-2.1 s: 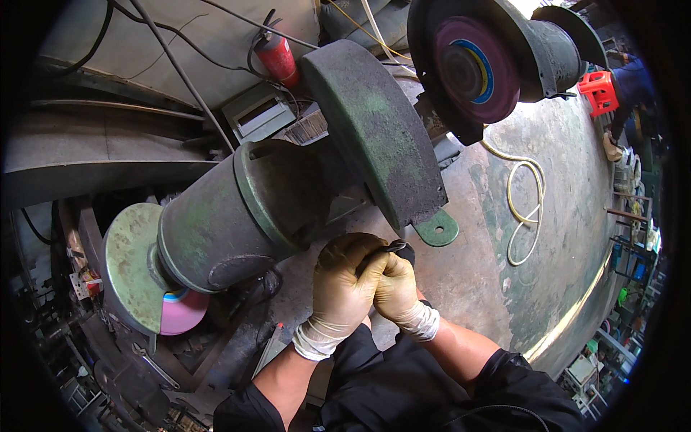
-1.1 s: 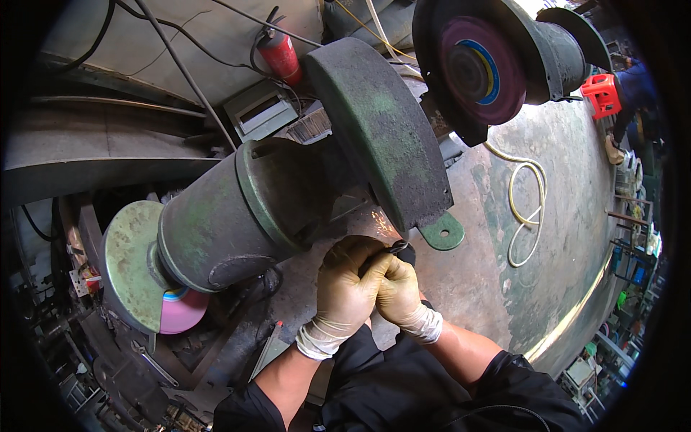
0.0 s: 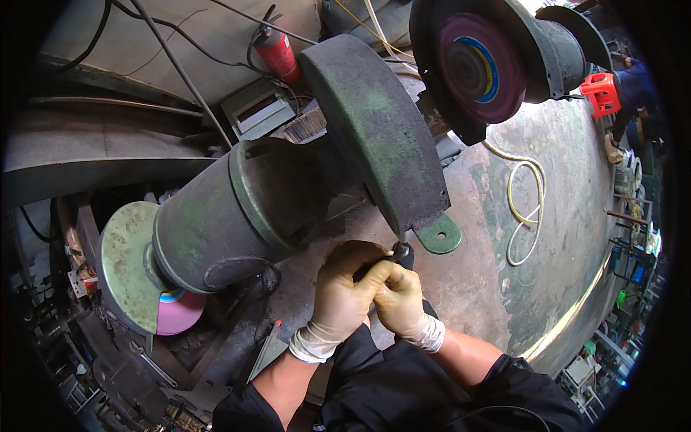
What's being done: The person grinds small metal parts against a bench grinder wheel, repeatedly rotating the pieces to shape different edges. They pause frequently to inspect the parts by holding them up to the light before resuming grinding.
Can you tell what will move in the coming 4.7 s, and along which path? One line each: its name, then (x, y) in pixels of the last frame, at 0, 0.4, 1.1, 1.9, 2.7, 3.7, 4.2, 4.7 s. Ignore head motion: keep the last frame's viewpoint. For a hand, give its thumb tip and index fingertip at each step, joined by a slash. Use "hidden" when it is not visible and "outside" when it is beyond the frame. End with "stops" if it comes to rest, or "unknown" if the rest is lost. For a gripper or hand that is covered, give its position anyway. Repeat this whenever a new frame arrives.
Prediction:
thick dark drill bit: (387, 257) (387, 269) (391, 256) (387, 254) (384, 254) (406, 306) (401, 322) (364, 363)
left hand: (384, 266)/(381, 256) (387, 282)/(386, 266) (385, 266)/(382, 253) (385, 263)/(383, 253) (384, 260)/(383, 258) (415, 316)/(418, 308) (416, 335)/(407, 337) (369, 377)/(363, 369)
right hand: (364, 280)/(362, 273) (374, 291)/(369, 279) (364, 276)/(364, 276) (367, 274)/(362, 267) (366, 280)/(363, 271) (379, 315)/(377, 310) (389, 337)/(388, 337) (378, 367)/(379, 362)

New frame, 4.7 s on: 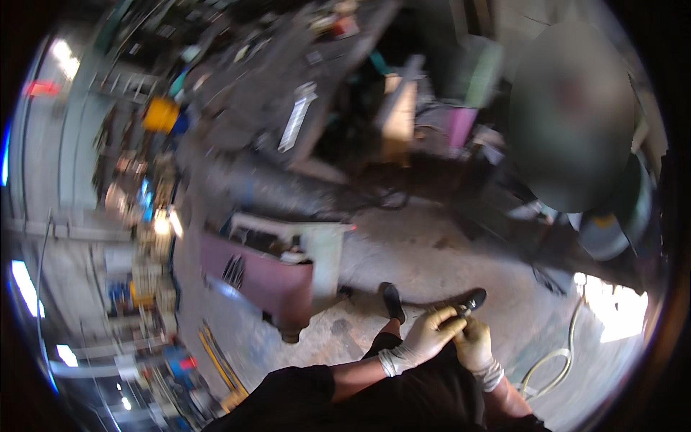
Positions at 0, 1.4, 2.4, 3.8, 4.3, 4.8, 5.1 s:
thick dark drill bit: (459, 312) (229, 268) (228, 271) (228, 271) (228, 271) (228, 271) hidden
thin dark drill bit: hidden (245, 280) (245, 279) (367, 317) (428, 324) (481, 327) (495, 327)
left hand: (462, 322)/(460, 314) (233, 274)/(229, 266) (244, 284)/(244, 281) (364, 323)/(362, 319) (429, 330)/(426, 326) (486, 333)/(490, 326) (503, 335)/(505, 328)
right hand: (450, 327)/(453, 325) (338, 315)/(338, 311) (359, 307)/(359, 301) (363, 334)/(366, 324) (416, 338)/(418, 330) (465, 339)/(462, 335) (476, 338)/(471, 334)

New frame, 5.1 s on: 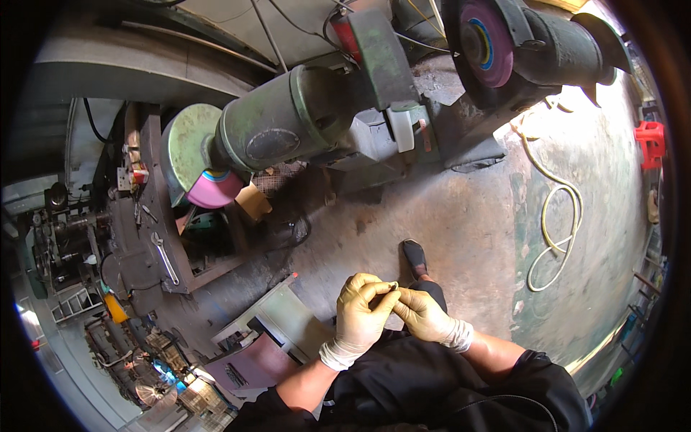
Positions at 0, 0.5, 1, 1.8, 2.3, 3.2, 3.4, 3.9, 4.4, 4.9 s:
thin dark drill bit: (391, 288) (390, 277) (370, 253) (415, 230) (438, 227) (434, 231) (434, 233) (456, 257) (424, 241) (405, 217)
left hand: (397, 293)/(390, 288) (392, 279)/(390, 278) (372, 261)/(373, 257) (421, 238)/(424, 235) (454, 243)/(458, 247) (409, 235)/(420, 233) (429, 244)/(434, 235) (452, 264)/(454, 263) (427, 246)/(429, 239) (406, 218)/(401, 210)
right hand: (390, 305)/(386, 304) (387, 296)/(383, 291) (371, 273)/(369, 269) (439, 268)/(446, 238) (438, 261)/(438, 229) (398, 255)/(398, 247) (424, 257)/(421, 245) (445, 279)/(445, 266) (414, 258)/(410, 250) (402, 238)/(396, 231)

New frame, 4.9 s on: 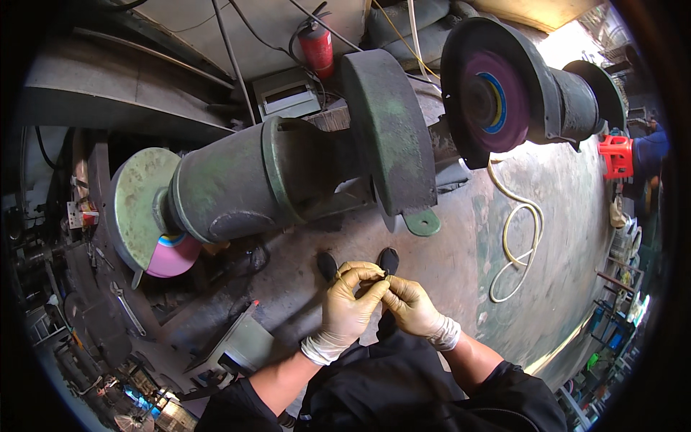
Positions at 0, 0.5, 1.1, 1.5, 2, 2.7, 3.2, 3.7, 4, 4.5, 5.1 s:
thin dark drill bit: (381, 278) (388, 258) (391, 247) (389, 246) (389, 243) (388, 244) (389, 246) (388, 244) (389, 244) (390, 250) (390, 244)
left hand: (384, 283)/(380, 277) (388, 268)/(387, 260) (390, 257)/(385, 247) (387, 256)/(382, 247) (386, 253)/(380, 246) (385, 252)/(382, 246) (387, 254)/(382, 247) (388, 250)/(382, 245) (385, 252)/(383, 246) (388, 255)/(382, 249) (387, 251)/(382, 244)
right hand: (377, 293)/(369, 285) (380, 275)/(377, 268) (378, 262)/(377, 258) (374, 262)/(373, 256) (374, 259)/(372, 252) (378, 259)/(374, 258) (375, 262)/(372, 254) (373, 260)/(371, 249) (376, 263)/(372, 252) (375, 266)/(371, 256) (376, 258)/(372, 255)

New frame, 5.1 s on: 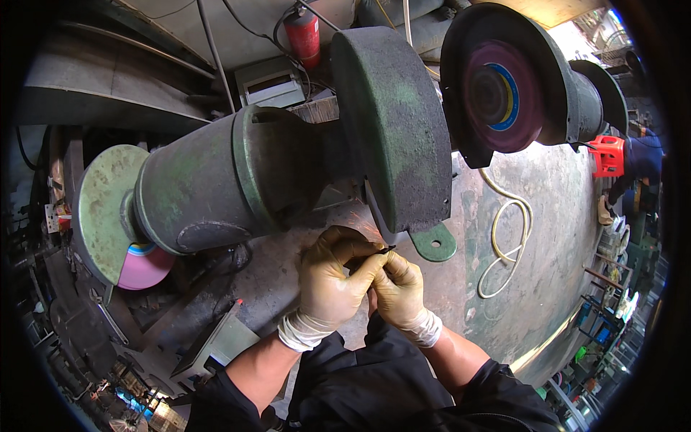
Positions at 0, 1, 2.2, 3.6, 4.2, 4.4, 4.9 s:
thin dark drill bit: (383, 251) (381, 249) (384, 251) (386, 269) (385, 256) (382, 257) (382, 251)
left hand: (381, 260)/(375, 252) (377, 261)/(374, 258) (380, 257)/(375, 252) (383, 277)/(380, 264) (384, 267)/(379, 259) (382, 266)/(377, 257) (379, 260)/(374, 252)
right hand: (368, 265)/(364, 262) (369, 272)/(364, 262) (369, 267)/(363, 268) (370, 287)/(373, 276) (369, 277)/(367, 266) (367, 274)/(365, 263) (366, 267)/(363, 261)

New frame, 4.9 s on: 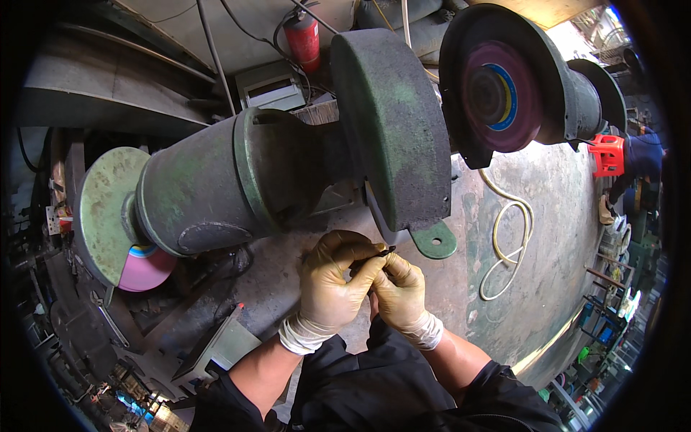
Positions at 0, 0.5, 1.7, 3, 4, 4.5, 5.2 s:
thin dark drill bit: (383, 253) (384, 251) (383, 252) (382, 251) (379, 273) (375, 276) (372, 272)
left hand: (380, 261)/(375, 254) (383, 261)/(378, 252) (380, 260)/(375, 253) (378, 260)/(378, 259) (377, 284)/(379, 268) (373, 284)/(374, 275) (374, 281)/(374, 273)
right hand: (368, 269)/(364, 263) (371, 268)/(366, 263) (367, 268)/(363, 262) (370, 275)/(365, 267) (366, 290)/(367, 277) stops

